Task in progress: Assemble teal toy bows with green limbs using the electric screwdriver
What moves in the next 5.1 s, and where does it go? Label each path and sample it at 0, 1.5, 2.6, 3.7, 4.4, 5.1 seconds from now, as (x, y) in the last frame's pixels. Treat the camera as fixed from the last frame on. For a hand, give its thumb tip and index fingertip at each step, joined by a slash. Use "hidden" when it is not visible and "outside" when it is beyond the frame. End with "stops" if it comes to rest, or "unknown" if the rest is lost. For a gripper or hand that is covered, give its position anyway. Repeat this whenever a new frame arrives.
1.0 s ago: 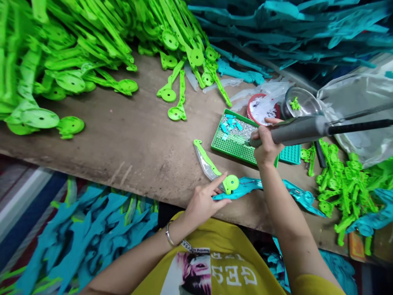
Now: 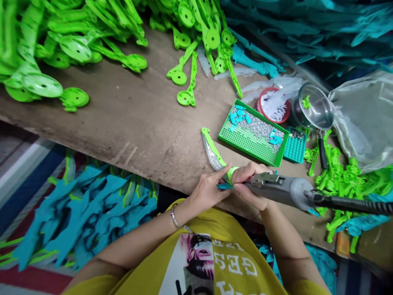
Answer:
grey electric screwdriver: (282, 190) (292, 119) (291, 144) (304, 114) (237, 102) (299, 145)
right hand: (233, 191)/(239, 182) (260, 114)/(264, 117) (237, 144)/(241, 133) (256, 107)/(255, 111) (202, 107)/(209, 109) (261, 140)/(268, 126)

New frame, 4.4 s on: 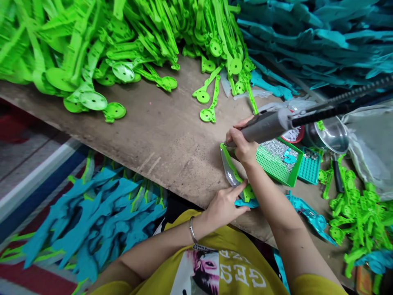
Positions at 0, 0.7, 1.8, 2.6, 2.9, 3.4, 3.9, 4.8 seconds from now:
grey electric screwdriver: (264, 128) (325, 173) (345, 177) stops
green plastic bow limb half: hidden hidden hidden (324, 213) (304, 207) (288, 207) (286, 200) (286, 200)
thin red and blue wire: hidden hidden (245, 217) (245, 217) (245, 217) (245, 217) (245, 217) (248, 209)
left hand: (248, 210)/(249, 180) (247, 207)/(246, 180) (231, 197)/(239, 179) (217, 187)/(229, 171) (214, 184)/(224, 169) (210, 178)/(219, 164) (207, 175)/(210, 158) (269, 216)/(260, 203)
right hand: (229, 128)/(234, 129) (287, 165)/(290, 150) (349, 189)/(349, 183) (337, 209)/(343, 202) (317, 203)/(313, 194) (292, 202)/(298, 219) (228, 257)/(220, 232) (261, 234)/(251, 220)

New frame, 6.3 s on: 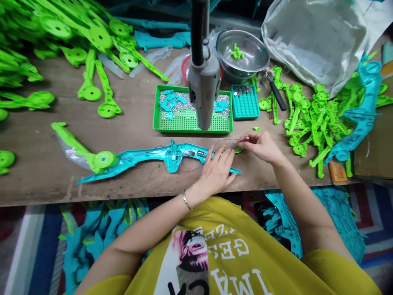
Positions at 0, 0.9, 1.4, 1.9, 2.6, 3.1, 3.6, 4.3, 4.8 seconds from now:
green plastic bow limb half: (242, 146) (242, 146) (242, 146) (242, 146) (242, 146) (242, 161) (245, 159) stops
thin red and blue wire: (222, 142) (220, 161) (223, 164) (223, 173) (234, 167) (237, 165) (241, 160) stops
left hand: (237, 171)/(235, 152) (234, 193)/(235, 173) (235, 192)/(237, 168) (228, 195)/(238, 182) (229, 168)/(234, 166) (228, 173)/(237, 167) (231, 174)/(232, 176) (233, 175)/(236, 174) (233, 175)/(234, 174)
right hand: (238, 144)/(238, 144) (236, 164)/(233, 162) (242, 165)/(232, 159) (240, 168)/(230, 167) (243, 168)/(241, 168) (247, 161)/(246, 163) (251, 161)/(248, 160) (251, 156)/(250, 154) (254, 156)/(250, 156)

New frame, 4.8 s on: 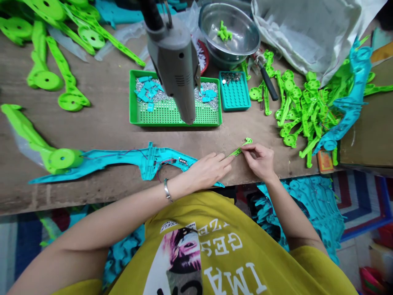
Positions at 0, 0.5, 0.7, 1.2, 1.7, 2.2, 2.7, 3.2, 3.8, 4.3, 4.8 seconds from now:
green plastic bow limb half: (236, 152) (235, 152) (235, 152) (234, 152) (234, 152) (234, 152) (234, 152) (234, 151) (234, 151) (234, 154) (227, 162)
thin red and blue wire: (232, 154) (231, 154) (231, 154) (231, 154) (231, 154) (231, 154) (231, 154) (232, 154) (231, 154) (231, 154) (223, 162)
left hand: (224, 170)/(225, 169) (225, 170)/(224, 170) (224, 170)/(225, 170) (224, 170)/(226, 169) (225, 170)/(225, 169) (224, 170)/(225, 168) (224, 169)/(225, 169) (224, 170)/(224, 170) (225, 170)/(225, 170) (224, 169)/(227, 168) (221, 171)/(212, 166)
right hand: (244, 150)/(241, 150) (244, 152)/(240, 153) (244, 151)/(241, 149) (244, 151)/(242, 147) (243, 151)/(243, 148) (243, 150)/(243, 148) (243, 149)/(246, 144) (244, 152)/(244, 150) (242, 156)/(239, 155) (245, 151)/(244, 150) (243, 152)/(240, 152)

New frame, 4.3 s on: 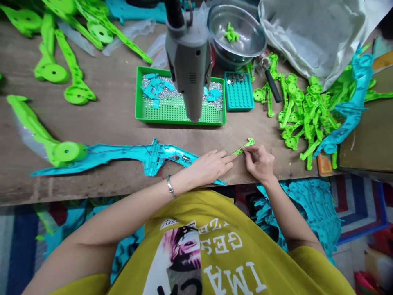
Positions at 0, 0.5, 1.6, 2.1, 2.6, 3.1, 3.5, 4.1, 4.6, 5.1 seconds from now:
green plastic bow limb half: (238, 152) (232, 159) (228, 158) stops
thin red and blue wire: (233, 154) (225, 162) (220, 162) (218, 162) (213, 159) (205, 161) (205, 161) (197, 161) (198, 160) (202, 162)
left hand: (226, 169)/(229, 167) (224, 170)/(215, 165) (220, 171)/(218, 171) (213, 162)/(211, 167) (207, 173)/(211, 172) (197, 162)/(197, 165) (198, 164)/(198, 167) (189, 161)/(189, 165) (189, 156)/(193, 156) (194, 153)/(195, 153)
right hand: (247, 152)/(247, 150) (246, 152)/(243, 152) (226, 157)/(225, 158) (226, 158)/(225, 159) (230, 162)/(215, 167) (227, 162)/(213, 166) (224, 165)/(211, 165) (206, 170)/(198, 165) stops

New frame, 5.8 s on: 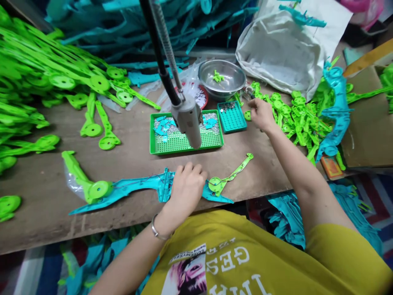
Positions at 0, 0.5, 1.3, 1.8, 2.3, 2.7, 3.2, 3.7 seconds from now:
clear plastic limb insert: hidden hidden (287, 112) (268, 166) (265, 167) (242, 177) stops
left hand: (201, 175)/(201, 180) (200, 197)/(204, 190) (202, 197)/(206, 193) (216, 197)/(217, 184) (216, 201)/(215, 183) (223, 200)/(222, 180) (220, 196)/(224, 180) (223, 199)/(224, 180)
right hand: (253, 108)/(247, 104) (264, 93)/(264, 85) (291, 127)/(293, 121) (269, 168)/(277, 163) (259, 169)/(258, 165) (240, 178)/(241, 175) (240, 175)/(239, 177) (238, 175)/(238, 178)

